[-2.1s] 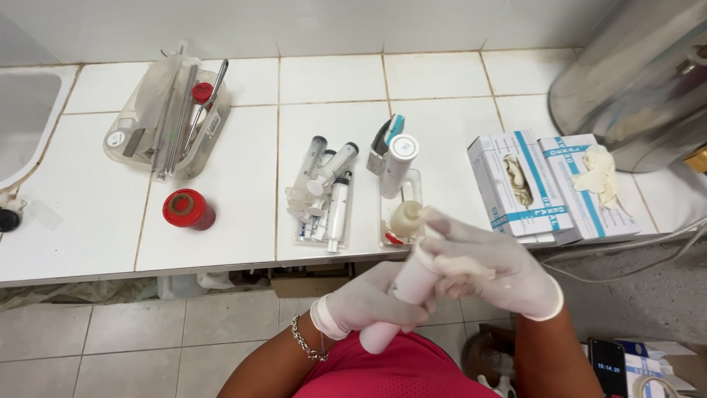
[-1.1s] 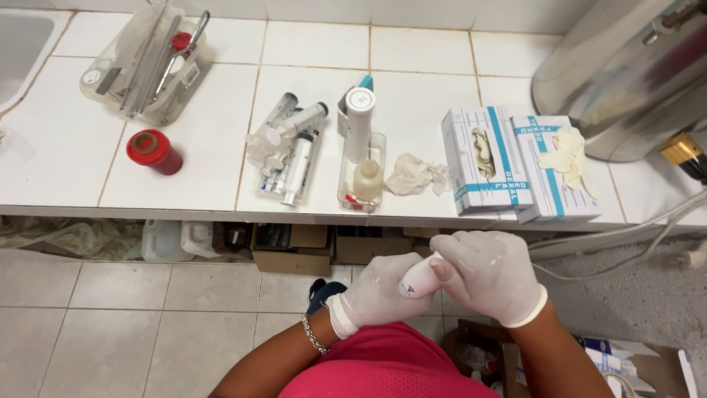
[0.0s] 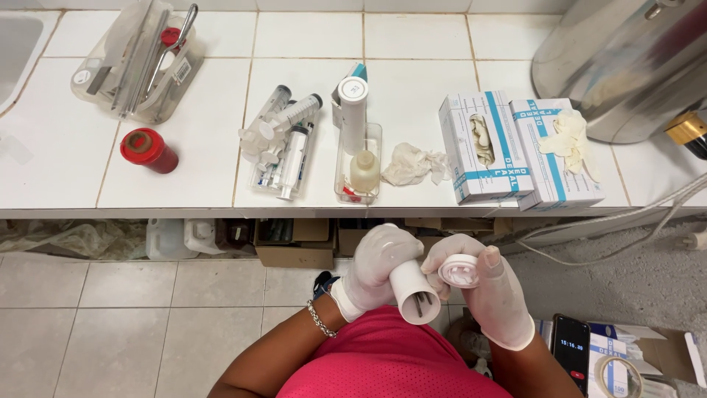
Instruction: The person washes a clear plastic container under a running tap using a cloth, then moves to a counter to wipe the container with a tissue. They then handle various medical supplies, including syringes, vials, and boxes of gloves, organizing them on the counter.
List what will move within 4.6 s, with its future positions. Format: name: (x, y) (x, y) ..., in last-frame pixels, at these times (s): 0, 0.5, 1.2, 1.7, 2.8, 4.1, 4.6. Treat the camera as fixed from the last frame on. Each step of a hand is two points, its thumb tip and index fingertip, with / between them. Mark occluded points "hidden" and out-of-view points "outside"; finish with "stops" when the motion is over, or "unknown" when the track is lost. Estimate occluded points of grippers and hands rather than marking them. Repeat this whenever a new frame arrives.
white plastic tube: (411, 289) (380, 248) (414, 248) (412, 248) (345, 176) (377, 154) (412, 139)
white round tube cap: (460, 271) (453, 253) (435, 237) (425, 228) (373, 150) (413, 123) (472, 80)
crumpled white tissue: (414, 165) (414, 165) (414, 165) (414, 165) (397, 150) (371, 148) (403, 135)
left hand: (425, 268)/(422, 251) (404, 237)/(379, 215) (416, 258)/(409, 233) (420, 269)/(413, 258) (342, 196)/(331, 190) (386, 194)/(358, 176) (371, 198)/(370, 179)
right hand: (495, 252)/(429, 272) (480, 255)/(434, 231) (432, 266)/(424, 216) (406, 238)/(414, 204) (416, 165)/(404, 146) (363, 129)/(397, 91) (419, 138)/(432, 89)

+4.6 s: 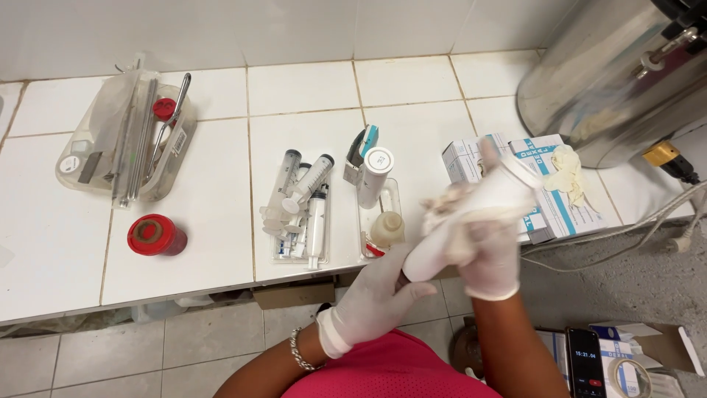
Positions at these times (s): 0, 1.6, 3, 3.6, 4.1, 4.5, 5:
white plastic tube: (464, 223) (474, 173) (386, 183) stops
white round tube cap: (521, 171) (536, 158) (395, 166) stops
crumpled white tissue: (455, 221) (374, 283) (353, 260) (441, 249) (396, 227) (398, 232) (411, 247)
left hand: (431, 285)/(419, 259) (369, 272)/(370, 298) (357, 261)/(370, 266) (357, 281)/(362, 255) (374, 260)/(366, 258) (362, 251)/(354, 244) (337, 187)/(370, 114)
right hand: (478, 229)/(471, 169) (503, 171)/(508, 146) (365, 291)/(360, 250) (428, 251)/(436, 241) (378, 228)/(393, 215) (378, 236)/(390, 208) (390, 246)/(404, 211)

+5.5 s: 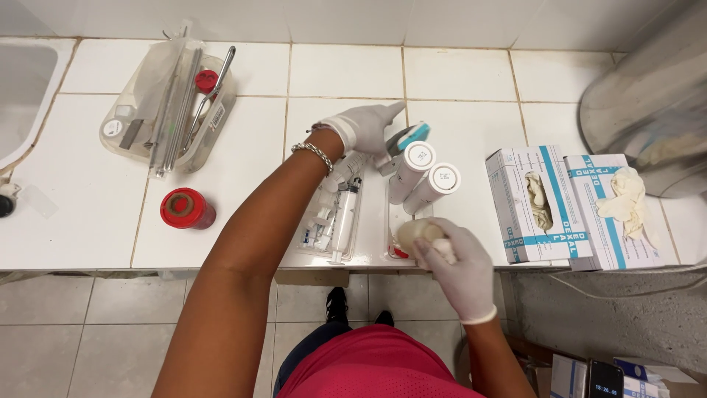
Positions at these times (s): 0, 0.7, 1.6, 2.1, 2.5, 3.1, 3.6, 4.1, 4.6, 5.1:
crumpled white tissue: (441, 249) (489, 243) (420, 284) (440, 279) (436, 267) hidden hidden (443, 229) (438, 234) (427, 224)
small yellowish bottle: (415, 234) (469, 232) (479, 235) stops
teal and black packets: (403, 142) (391, 108) (404, 208) (403, 205) (398, 202) (374, 204) (376, 204) (397, 206) (418, 221) (398, 206)
left hand: (382, 166)/(403, 107) (380, 117)/(374, 125) (386, 225)/(384, 242) (394, 219)/(388, 231) (388, 222)/(384, 233) (355, 221)/(354, 242) (358, 220)/(360, 241) (383, 221)/(379, 237) (397, 229)/(397, 210) (385, 218)/(380, 223)
right hand: (416, 241)/(431, 220) (468, 228)/(492, 207) (406, 281)/(405, 268) (419, 274)/(429, 248) (423, 266)/(425, 248) (396, 239)/(405, 229) (403, 234)/(410, 228) (430, 236)/(437, 227) (428, 243)/(433, 234) (416, 231)/(425, 222)

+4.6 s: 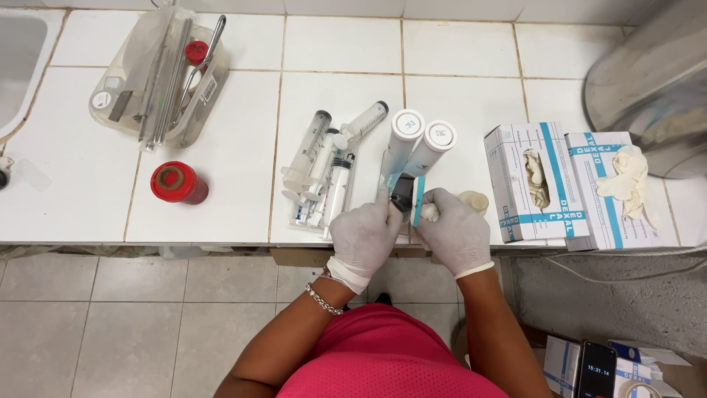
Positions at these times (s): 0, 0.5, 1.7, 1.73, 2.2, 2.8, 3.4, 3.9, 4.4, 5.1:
white plastic tube: (425, 156) (425, 156) (419, 162) (418, 161) (420, 149) (423, 136) stops
white round tube cap: (440, 135) (440, 135) (429, 145) (428, 145) (433, 130) (435, 103) stops
crumpled white tissue: (429, 211) (418, 201) (434, 171) (433, 170) (435, 160) (473, 176) (496, 200) (442, 198) (415, 200) (435, 209)
small yellowish bottle: (474, 202) (474, 202) (474, 202) (474, 202) (474, 202) (474, 202) (456, 196) (412, 191) (401, 199) (410, 201)
teal and black packets: (408, 197) (391, 184) (394, 194) (394, 193) (392, 197) (392, 192) stops
left hand: (386, 205)/(386, 186) (376, 196)/(372, 201) (402, 219)/(375, 176) (402, 220)/(376, 178) (397, 220)/(377, 186) (406, 223)/(376, 183) (399, 228)/(364, 175) (392, 220)/(371, 174) (391, 222)/(370, 174) (400, 224)/(379, 159)
right hand: (418, 220)/(424, 212) (407, 208)/(417, 199) (410, 179)/(428, 156) (411, 177)/(429, 155) (410, 164)/(431, 146) (448, 178)/(473, 136) (473, 198)/(477, 175) (425, 190)/(429, 164) (408, 199)/(401, 181) (420, 205)/(425, 176)

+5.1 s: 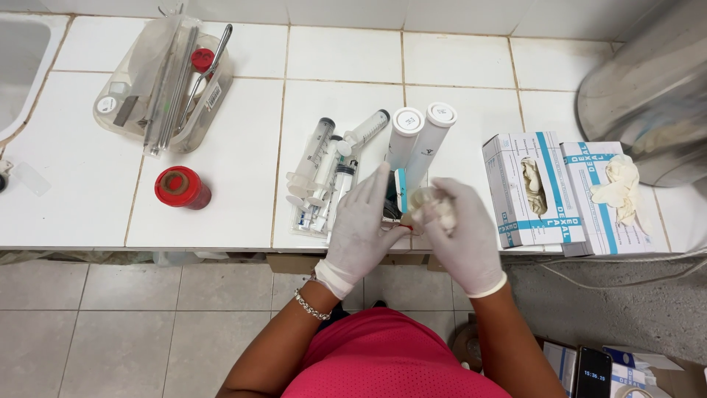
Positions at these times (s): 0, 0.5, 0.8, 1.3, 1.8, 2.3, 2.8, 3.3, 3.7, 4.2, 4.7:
crumpled white tissue: (442, 212) (412, 195) (403, 203) (413, 179) (411, 191) (410, 200) (446, 209) (422, 192) (416, 188) (413, 200) (475, 205)
teal and black packets: (395, 193) (395, 189) (397, 186) (401, 192) (401, 184) (403, 182) (407, 191) (411, 178) (413, 174) (409, 177) (409, 192)
left hand: (405, 228)/(386, 164) (406, 213)/(402, 187) (403, 206)/(404, 184) (403, 211)/(409, 190) (402, 203)/(412, 189) (401, 207)/(408, 183) (411, 216)/(411, 184) (408, 209)/(427, 191) (397, 191)/(419, 192) (396, 192)/(415, 190) (433, 226)/(410, 170)
right hand: (427, 208)/(432, 180) (403, 194)/(401, 189) (394, 194)/(396, 199) (410, 183)/(407, 189) (408, 192)/(406, 202) (409, 194)/(404, 203) (433, 203)/(429, 203) (418, 192)/(411, 180) (418, 190)/(417, 189) (415, 196)/(413, 195) (471, 204)/(466, 189)

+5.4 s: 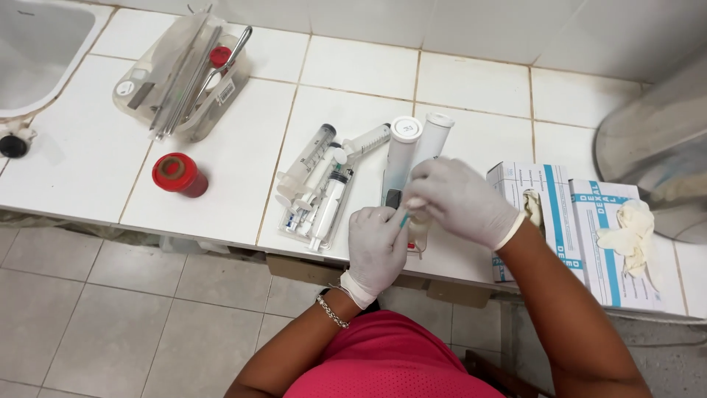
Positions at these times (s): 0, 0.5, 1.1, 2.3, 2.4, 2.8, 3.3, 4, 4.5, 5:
white plastic tube: (430, 146) (430, 146) (430, 146) (430, 146) (430, 146) (430, 146) (430, 146) (427, 178) (425, 153) (421, 147)
white round tube cap: (440, 119) (440, 119) (440, 119) (440, 119) (440, 119) (440, 119) (440, 119) (444, 167) (438, 142) (433, 138)
white plastic tube: (400, 153) (400, 153) (400, 153) (400, 153) (400, 153) (400, 153) (400, 153) (405, 156) (403, 138) (401, 135)
crumpled white tissue: (414, 203) (412, 214) (420, 203) (414, 227) (418, 212) (417, 205) (492, 202) hidden hidden hidden
small yellowish bottle: (418, 224) (418, 224) (418, 224) (418, 224) (418, 224) (418, 224) (418, 224) (421, 221) (432, 196) (431, 195)
teal and black packets: (398, 206) (394, 200) (400, 207) (400, 201) (402, 204) (399, 210) (400, 215) (396, 209) (402, 184) (400, 182)
narrow clear plastic tray: (409, 226) (409, 226) (409, 226) (409, 226) (409, 226) (409, 226) (409, 226) (410, 225) (417, 205) (416, 205)
left hand: (400, 221)/(406, 221) (401, 228)/(402, 224) (401, 229)/(399, 236) (405, 229)/(411, 217) (405, 228)/(408, 223) (404, 229)/(404, 225) (371, 227)/(364, 171) (391, 172)/(417, 139) (386, 157)/(409, 124) (387, 148)/(409, 113)
right hand: (409, 208)/(413, 200) (407, 221)/(407, 210) (409, 215)/(406, 206) (411, 214)/(398, 217) (415, 208)/(401, 210) (415, 210)/(402, 206) (494, 183)/(487, 160) (435, 188)/(443, 159) (430, 164)/(445, 124) (433, 157)/(432, 134)

